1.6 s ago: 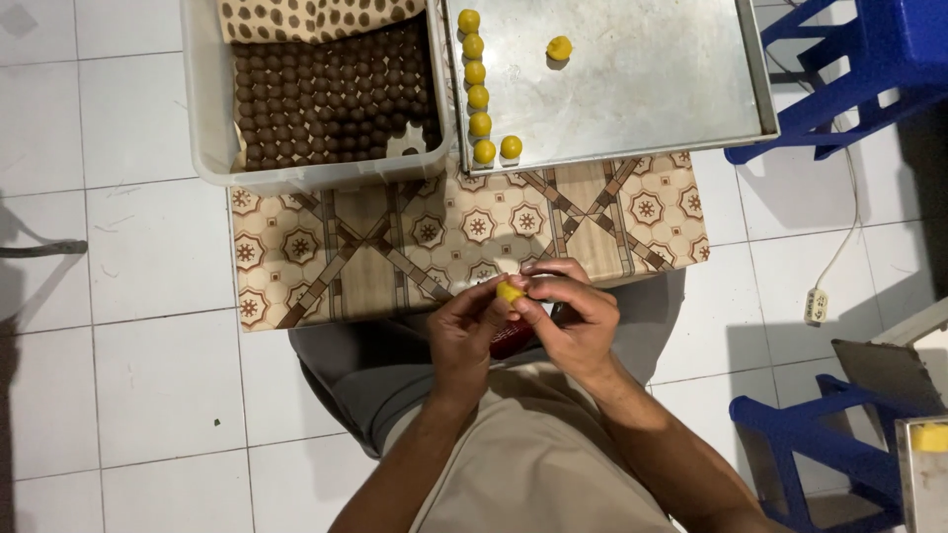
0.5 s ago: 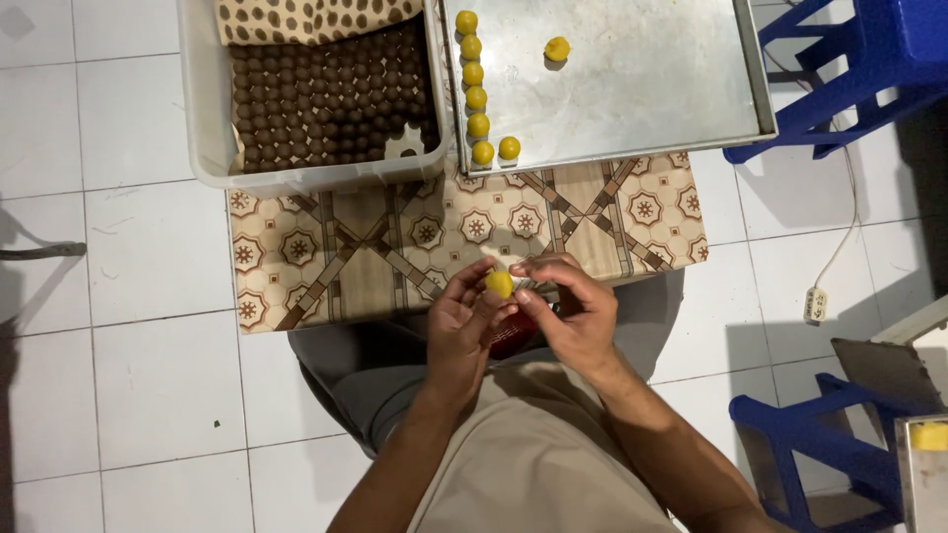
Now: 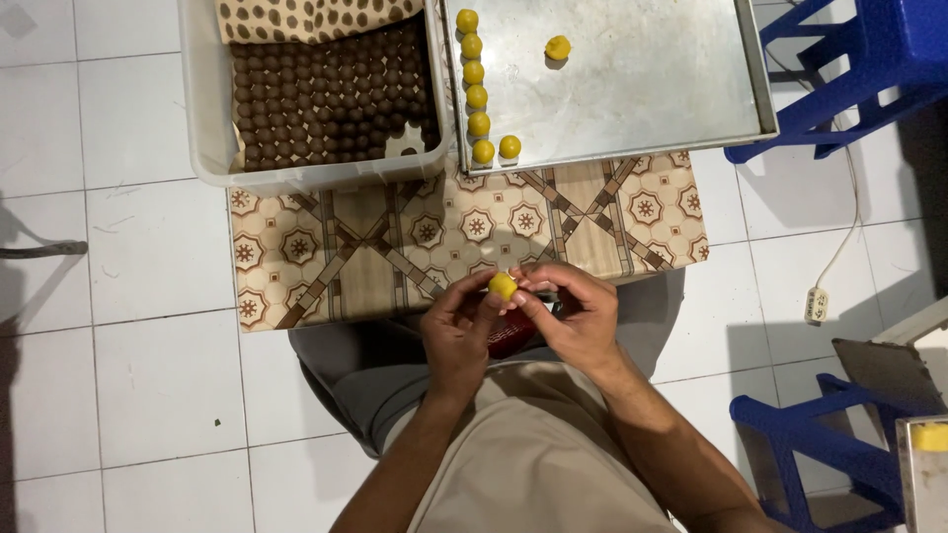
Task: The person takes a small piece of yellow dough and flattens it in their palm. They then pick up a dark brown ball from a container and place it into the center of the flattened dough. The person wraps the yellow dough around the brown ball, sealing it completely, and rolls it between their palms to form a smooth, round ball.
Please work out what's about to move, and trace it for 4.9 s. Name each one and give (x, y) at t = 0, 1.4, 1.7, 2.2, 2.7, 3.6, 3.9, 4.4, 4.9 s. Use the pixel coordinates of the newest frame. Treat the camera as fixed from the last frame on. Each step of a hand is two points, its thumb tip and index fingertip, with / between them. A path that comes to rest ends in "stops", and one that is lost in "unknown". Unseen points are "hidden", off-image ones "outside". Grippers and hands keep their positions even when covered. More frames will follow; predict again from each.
left hand: (500, 294)/(489, 272) (502, 292)/(493, 268) (501, 291)/(493, 269) (511, 294)/(498, 269) (507, 292)/(501, 271) (508, 294)/(506, 271) stops

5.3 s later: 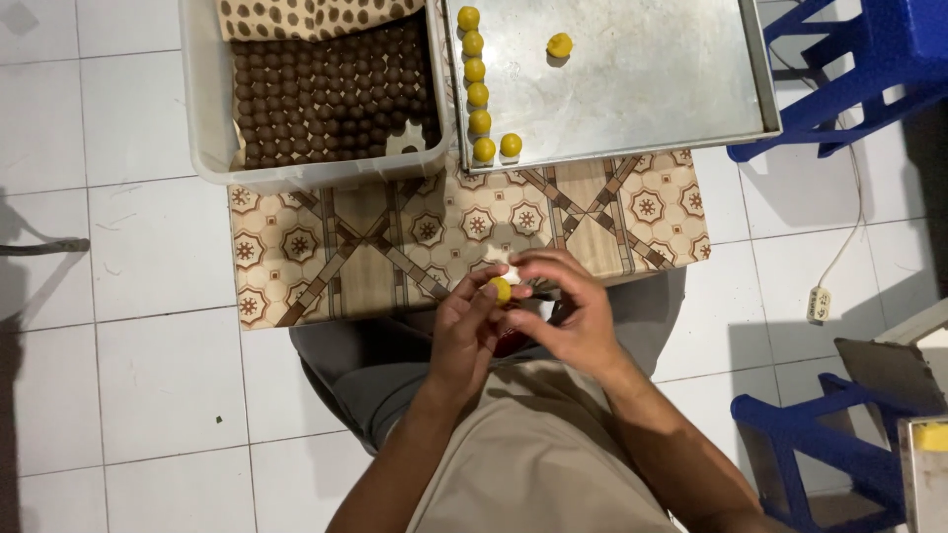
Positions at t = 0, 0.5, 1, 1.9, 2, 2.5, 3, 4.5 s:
yellow dough ball: (499, 290) (472, 315) hidden hidden hidden hidden (480, 304) hidden
left hand: (492, 286)/(503, 269) (465, 268)/(501, 261) (363, 265)/(441, 226) (377, 267)/(485, 221) (331, 272)/(434, 213) (338, 268)/(445, 199) (428, 258)/(501, 224) (355, 300)/(457, 246)
right hand: (503, 314)/(517, 274) (468, 345)/(474, 301) (441, 403)/(431, 343) (403, 383)/(393, 359) (429, 413)/(412, 370) (431, 387)/(422, 321) (516, 352)/(516, 303) (385, 407)/(414, 394)

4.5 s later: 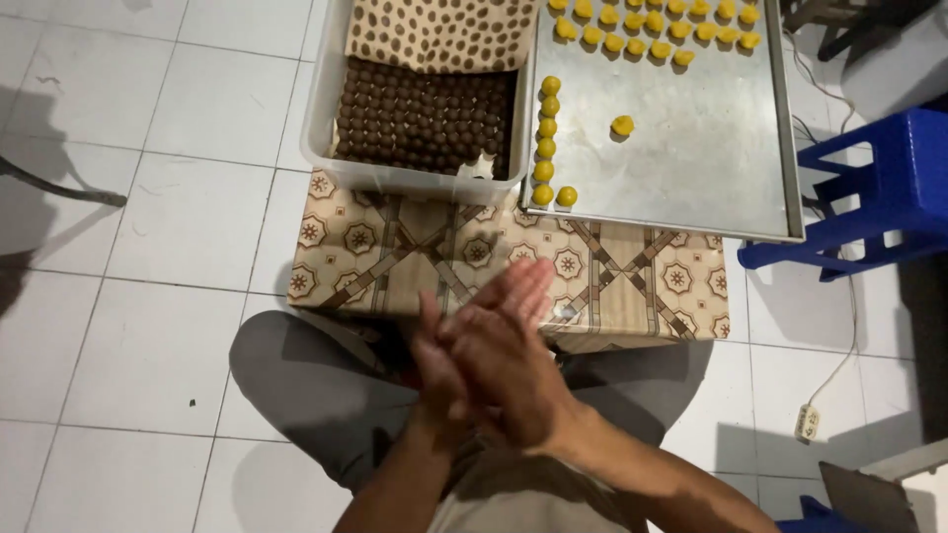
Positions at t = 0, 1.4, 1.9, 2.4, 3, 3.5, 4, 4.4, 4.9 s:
yellow dough ball: hidden hidden hidden hidden hidden (461, 325) (477, 317) (475, 331) (478, 315)
left hand: (423, 285)/(525, 259) (450, 263)/(533, 235) (438, 274)/(519, 251) (418, 272)/(549, 247) (432, 281)/(519, 262) (398, 270)/(489, 247) (382, 268)/(475, 228) (416, 257)/(516, 233) (403, 262)/(508, 236)
right hand: (435, 383)/(452, 384) (463, 383)/(464, 310) (479, 348)/(481, 268) (490, 337)/(483, 324) (479, 408)/(463, 319) (522, 373)/(530, 311) (478, 391)/(481, 318) (442, 444)/(424, 378) (447, 411)/(438, 365)

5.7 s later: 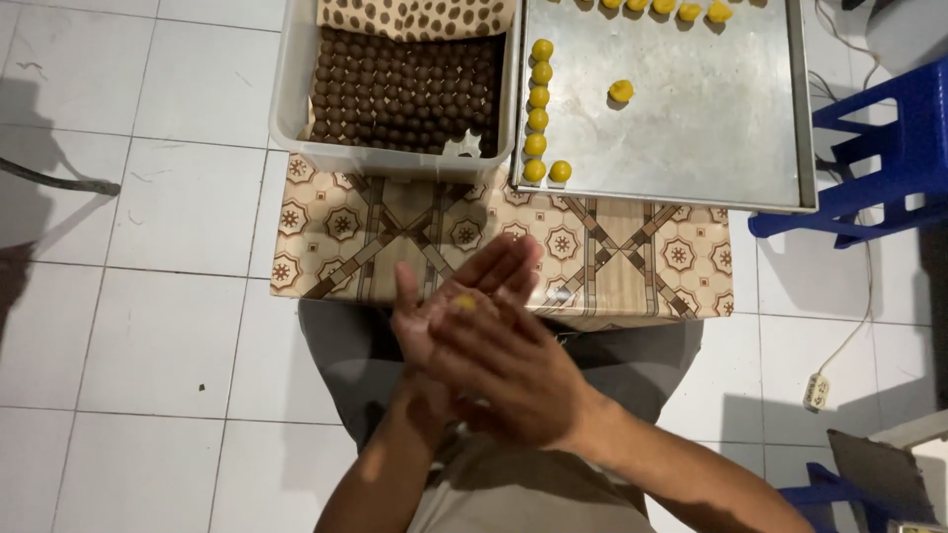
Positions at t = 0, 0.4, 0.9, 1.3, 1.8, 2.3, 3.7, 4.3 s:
yellow dough ball: (465, 303) (461, 290) (454, 315) (452, 322) (450, 313) (448, 304) hidden (457, 314)
left hand: (387, 261)/(510, 230) (371, 262)/(483, 223) (366, 256)/(464, 226) (393, 255)/(500, 224) (400, 254)/(507, 221) (369, 250)/(492, 214) (395, 262)/(520, 233) (360, 257)/(479, 206)
right hand: (441, 405)/(421, 349) (466, 365)/(458, 302) (493, 367)/(496, 349) (450, 365)/(444, 344) (446, 389)/(437, 332) (449, 374)/(450, 296) (437, 388)/(416, 352) (457, 404)/(462, 374)

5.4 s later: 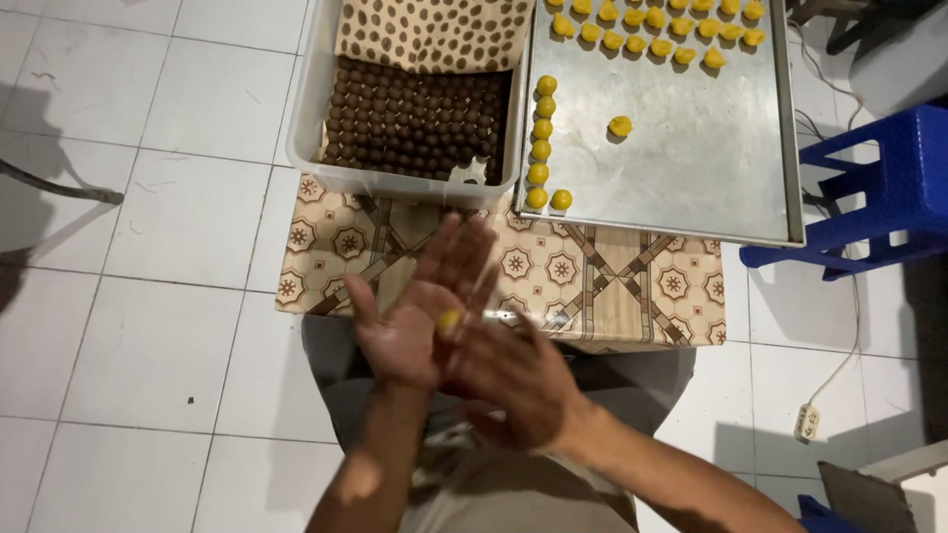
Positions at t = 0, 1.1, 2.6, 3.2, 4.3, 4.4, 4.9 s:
yellow dough ball: (449, 323) (454, 330) (510, 318) (506, 313) (501, 310) (497, 307) (494, 305)
left hand: (342, 269)/(453, 215) (370, 271)/(484, 231) (521, 336)/(506, 301) (502, 313)/(503, 308) (495, 311)/(491, 303) stops
right hand: (460, 406)/(441, 364) (442, 428)/(431, 392) (517, 335)/(548, 313) (511, 326)/(539, 328) (519, 317)/(535, 316) (525, 316)/(543, 312) (528, 317)/(553, 297)

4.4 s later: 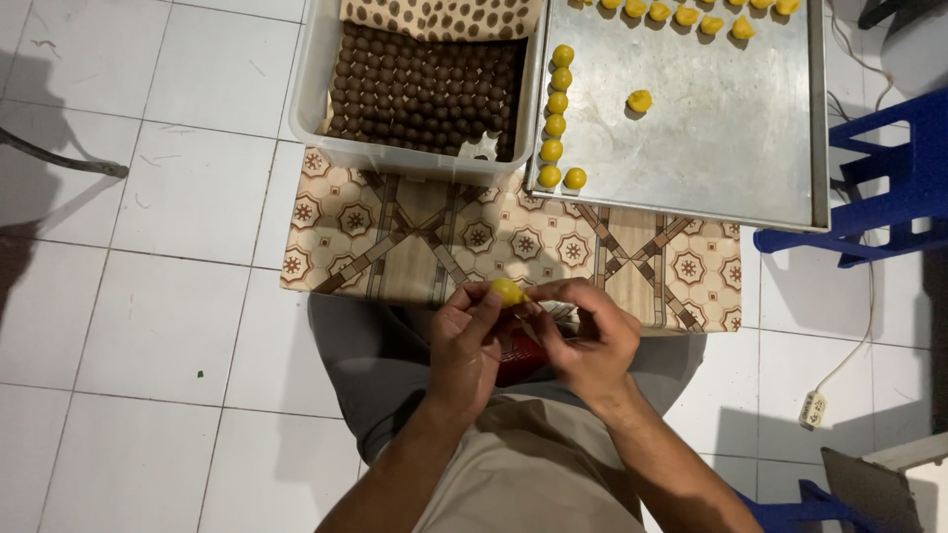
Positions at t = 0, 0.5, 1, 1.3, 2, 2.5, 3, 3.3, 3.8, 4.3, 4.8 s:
yellow dough ball: (505, 292) (502, 290) (518, 294) (518, 293) (519, 298) (521, 302) (519, 296) (517, 296) (517, 298) stops
left hand: (498, 292)/(497, 287) (497, 291)/(494, 281) (534, 307)/(507, 277) (529, 305)/(508, 273) (528, 305)/(512, 279) (523, 302)/(517, 283) (517, 296)/(519, 280) (506, 295)/(517, 282) (521, 298)/(517, 282) (521, 294)/(522, 281) (528, 303)/(522, 278)
right hand: (534, 301)/(553, 297) (537, 302)/(563, 282) (536, 306)/(565, 283) (531, 306)/(559, 284) (529, 308)/(559, 283) (533, 314)/(552, 280) (529, 302)/(543, 287) (533, 296)/(535, 289) (531, 306)/(540, 283) (533, 299)/(543, 282) (528, 307)/(545, 261)

